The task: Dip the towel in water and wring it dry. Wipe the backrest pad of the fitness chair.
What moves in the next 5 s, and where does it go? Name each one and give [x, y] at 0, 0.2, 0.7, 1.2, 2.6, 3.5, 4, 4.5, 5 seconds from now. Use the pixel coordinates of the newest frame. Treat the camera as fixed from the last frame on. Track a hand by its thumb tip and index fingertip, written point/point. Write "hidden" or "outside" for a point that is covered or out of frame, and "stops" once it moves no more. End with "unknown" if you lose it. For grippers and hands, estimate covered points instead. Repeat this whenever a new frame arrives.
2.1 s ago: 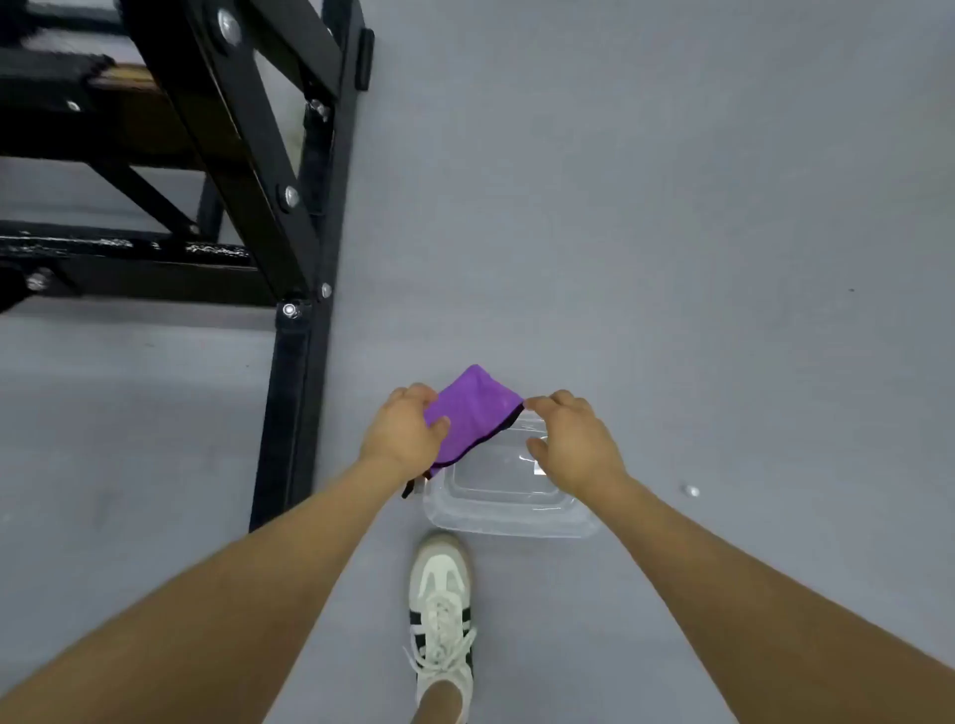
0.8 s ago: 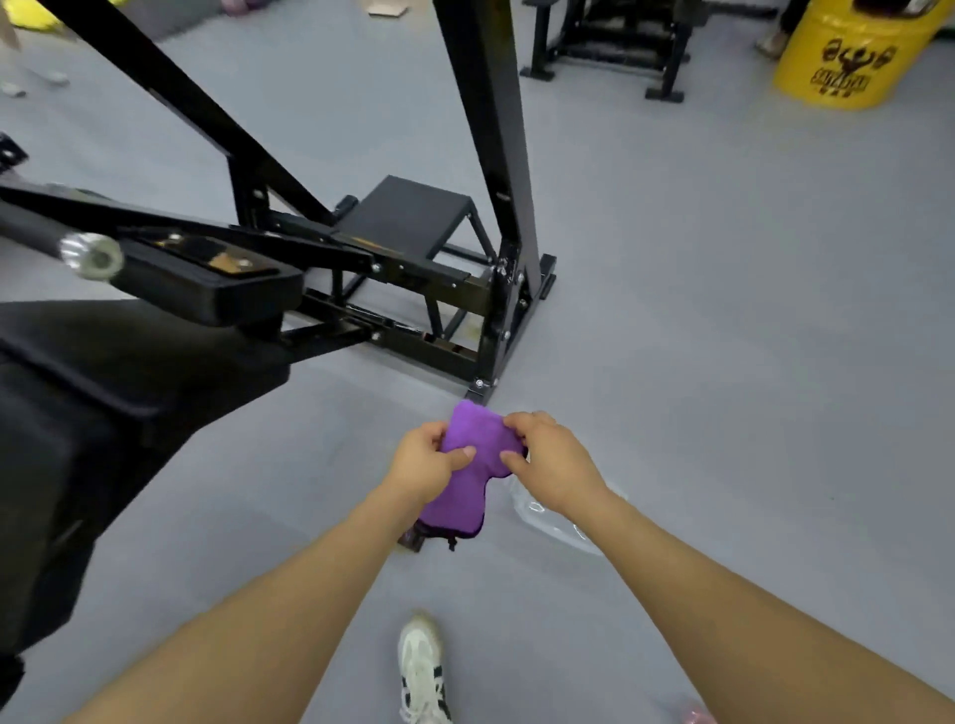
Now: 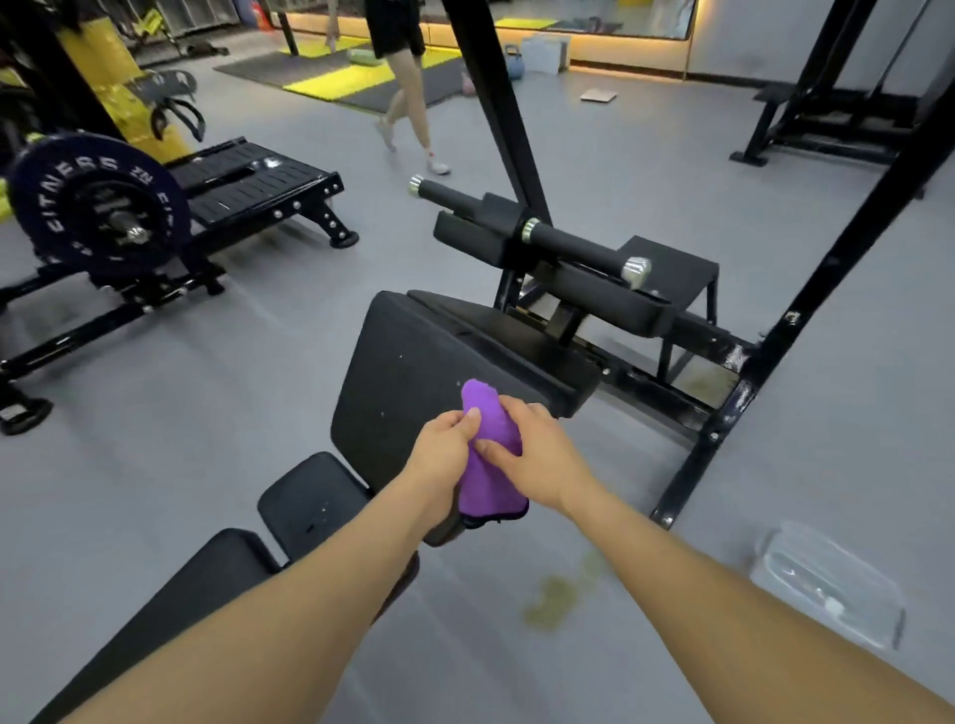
purple towel with black trim: [488, 455] [456, 448] [412, 388] [402, 361] [391, 327] [379, 302] [368, 309] [356, 336] [361, 336]
left hand: [474, 414]/[493, 427] [439, 408]/[459, 414] [360, 383]/[366, 380] [357, 395]/[358, 376] [363, 371]/[367, 348] stops
right hand: [471, 439]/[492, 397] [445, 426]/[458, 389] [414, 369]/[417, 350] [409, 366]/[408, 343] [392, 327]/[393, 320] [384, 301]/[384, 293] [379, 311]/[374, 303] [363, 340]/[350, 325] [378, 337]/[353, 322]

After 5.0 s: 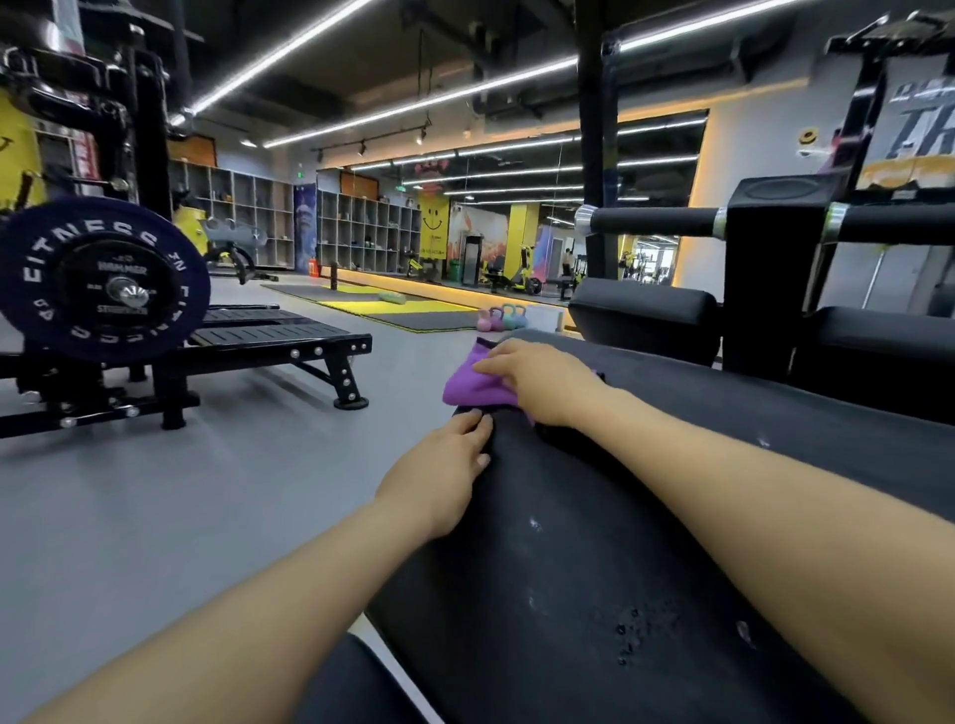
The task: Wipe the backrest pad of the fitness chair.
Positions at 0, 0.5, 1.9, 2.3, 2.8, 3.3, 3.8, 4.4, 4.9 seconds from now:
purple towel with black trim: [483, 384] [513, 379] [473, 410] [433, 448] [444, 442] [447, 448] [455, 442] [488, 392] [421, 497]
left hand: [486, 446]/[493, 406] [485, 443]/[492, 401] [456, 495]/[462, 466] [443, 511]/[460, 469] [442, 511]/[458, 465] [440, 513]/[458, 471] [440, 512]/[456, 464] [406, 546]/[434, 498] [371, 607]/[370, 584]
right hand: [517, 387]/[474, 359] [557, 383]/[510, 360] [484, 411]/[471, 393] [455, 440]/[431, 428] [466, 435]/[447, 427] [474, 444]/[445, 433] [482, 434]/[456, 423] [524, 396]/[498, 380] [456, 491]/[428, 485]

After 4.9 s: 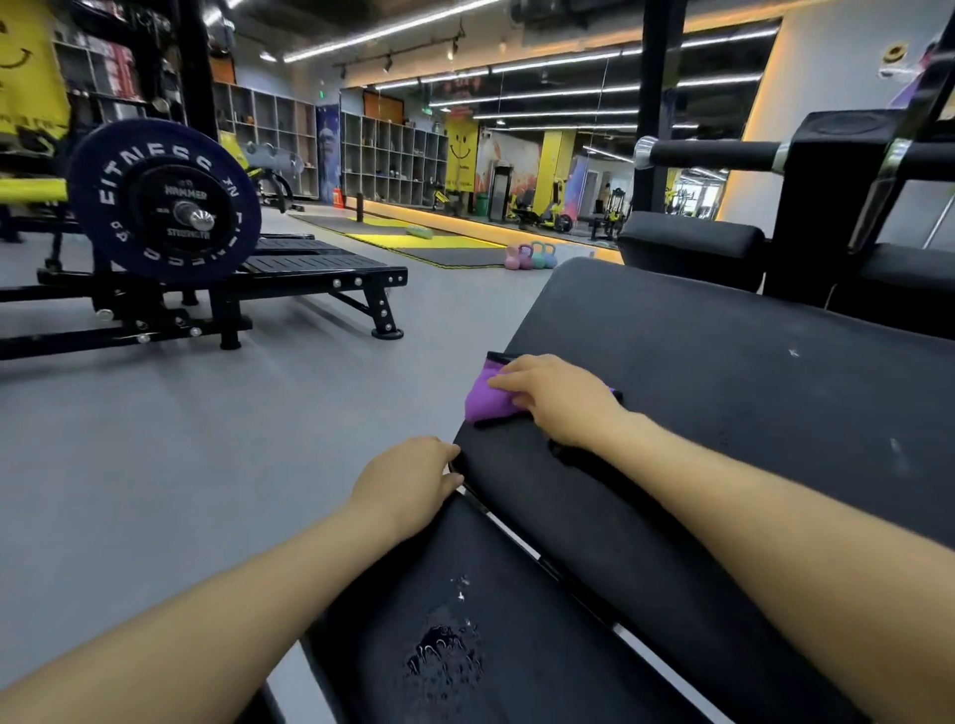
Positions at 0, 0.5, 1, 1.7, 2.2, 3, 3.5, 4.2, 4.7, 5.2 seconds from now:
purple towel with black trim: [494, 393] [472, 431] [461, 443] [531, 397] [517, 416] [556, 391] [550, 485] [607, 433] [580, 504] [580, 433]
left hand: [460, 467]/[455, 455] [458, 471]/[440, 483] [448, 484]/[440, 496] [441, 486]/[433, 498] [446, 486]/[433, 497] [467, 497]/[441, 494] [490, 503]/[487, 484] [589, 370]/[605, 372] [589, 468]/[551, 408] [594, 443]/[595, 408]
right hand: [524, 388]/[499, 385] [495, 426]/[456, 418] [494, 438]/[453, 429] [554, 394]/[520, 371] [541, 420]/[512, 408] [592, 392]/[558, 382] [574, 476]/[534, 450] [620, 403]/[628, 433] [586, 435]/[582, 442] [742, 386]/[710, 379]

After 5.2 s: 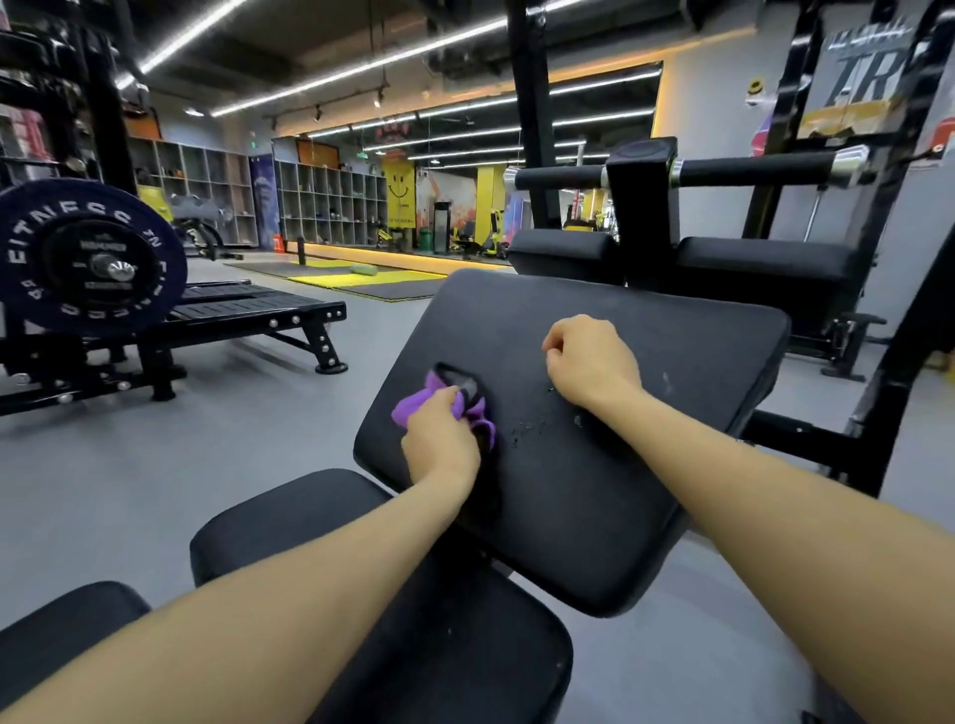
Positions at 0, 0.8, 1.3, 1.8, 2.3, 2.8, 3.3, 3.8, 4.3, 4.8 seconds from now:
purple towel with black trim: [448, 403] [531, 314] [530, 321] [549, 317] [546, 329] [549, 314] [553, 310] [557, 311] [583, 292] [587, 296]
left hand: [457, 409]/[460, 383] [517, 327]/[533, 300] [555, 329]/[533, 294] [553, 325]/[564, 289] [560, 335]/[560, 300] [548, 318]/[568, 297] [561, 295]/[567, 284] [566, 299]/[573, 286] [598, 278]/[606, 279] [595, 277]/[603, 285]
right hand: [565, 350]/[547, 348] [599, 313]/[612, 298] [599, 314]/[607, 290] [600, 315]/[606, 285] [599, 317]/[605, 282] [603, 320]/[608, 284] [603, 325]/[608, 285] [624, 325]/[632, 294] [629, 328]/[640, 305] [700, 323]/[725, 313]

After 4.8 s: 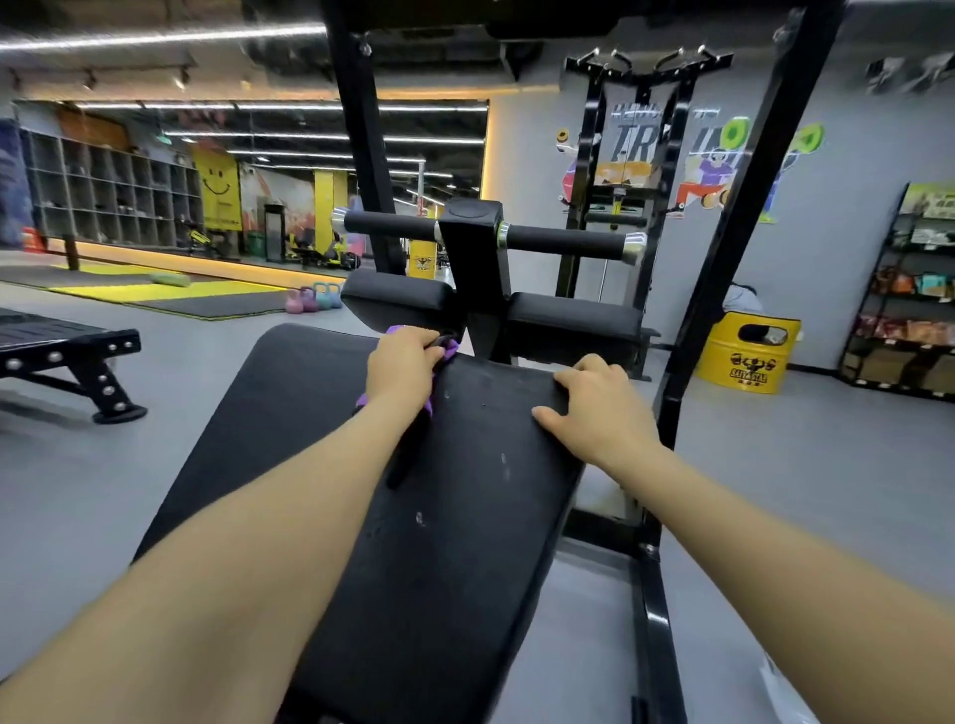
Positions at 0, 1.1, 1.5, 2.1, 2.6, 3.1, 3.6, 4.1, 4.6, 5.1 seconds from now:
purple towel with black trim: [425, 366] [562, 393] [501, 379] [538, 399] [537, 403] [545, 421] [488, 436] [430, 435] [426, 443] [487, 455]
left hand: [433, 346]/[441, 355] [596, 385]/[609, 382] [526, 368]/[530, 367] [556, 404]/[568, 380] [564, 415]/[577, 391] [562, 417]/[581, 387] [501, 420]/[517, 388] [438, 411]/[453, 381] [439, 416]/[450, 385] [504, 428]/[516, 393]
right hand: [532, 400]/[553, 385] [563, 433]/[577, 405] [559, 431]/[578, 407] [564, 429]/[581, 402] [566, 429]/[583, 402] [569, 429]/[585, 406] [556, 427]/[562, 409] [552, 426]/[561, 412] [544, 427]/[562, 407] [575, 428]/[594, 400]

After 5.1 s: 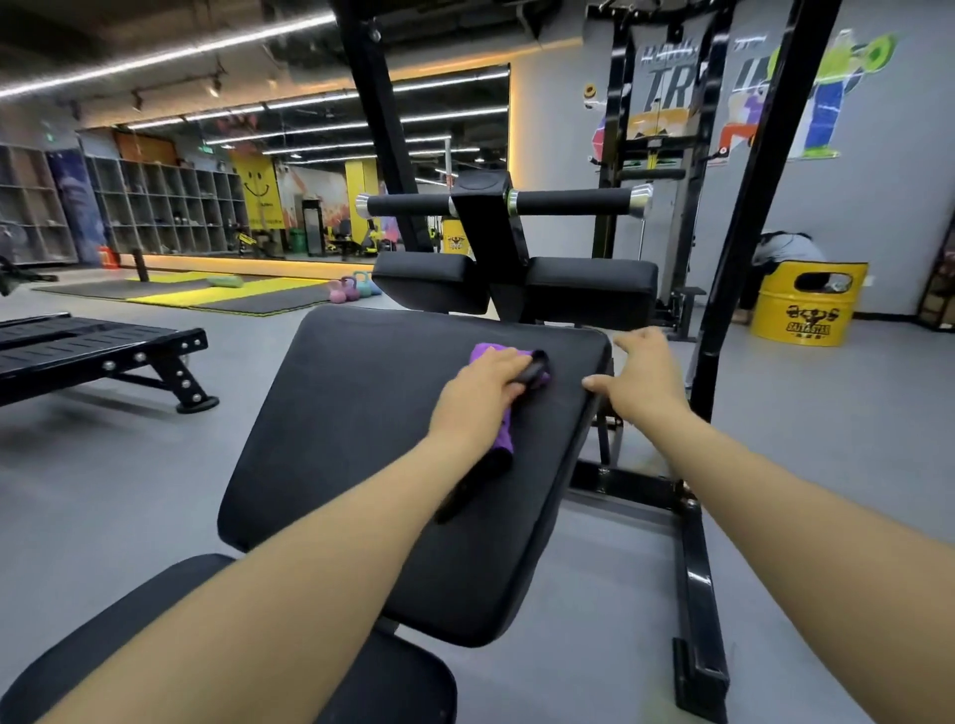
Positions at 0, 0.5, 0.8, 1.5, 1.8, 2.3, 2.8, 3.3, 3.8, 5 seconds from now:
purple towel with black trim: [503, 403] [549, 367] [566, 402] [574, 368] [543, 431] [494, 422] [443, 427] [398, 424] [372, 424] [476, 472]
left hand: [516, 378]/[527, 347] [562, 334]/[573, 325] [585, 387]/[605, 366] [591, 335]/[599, 332] [559, 411]/[578, 386] [509, 392]/[525, 375] [455, 395]/[464, 378] [402, 385]/[416, 371] [367, 389]/[383, 376] [488, 444]/[504, 426]
right hand: [582, 374]/[602, 348] [583, 389]/[587, 369] [582, 403]/[587, 373] [586, 391]/[587, 366] [585, 390]/[589, 368] [567, 366]/[563, 338] [519, 385]/[510, 367] [482, 399]/[470, 380] [478, 399]/[463, 386] [534, 397]/[539, 376]

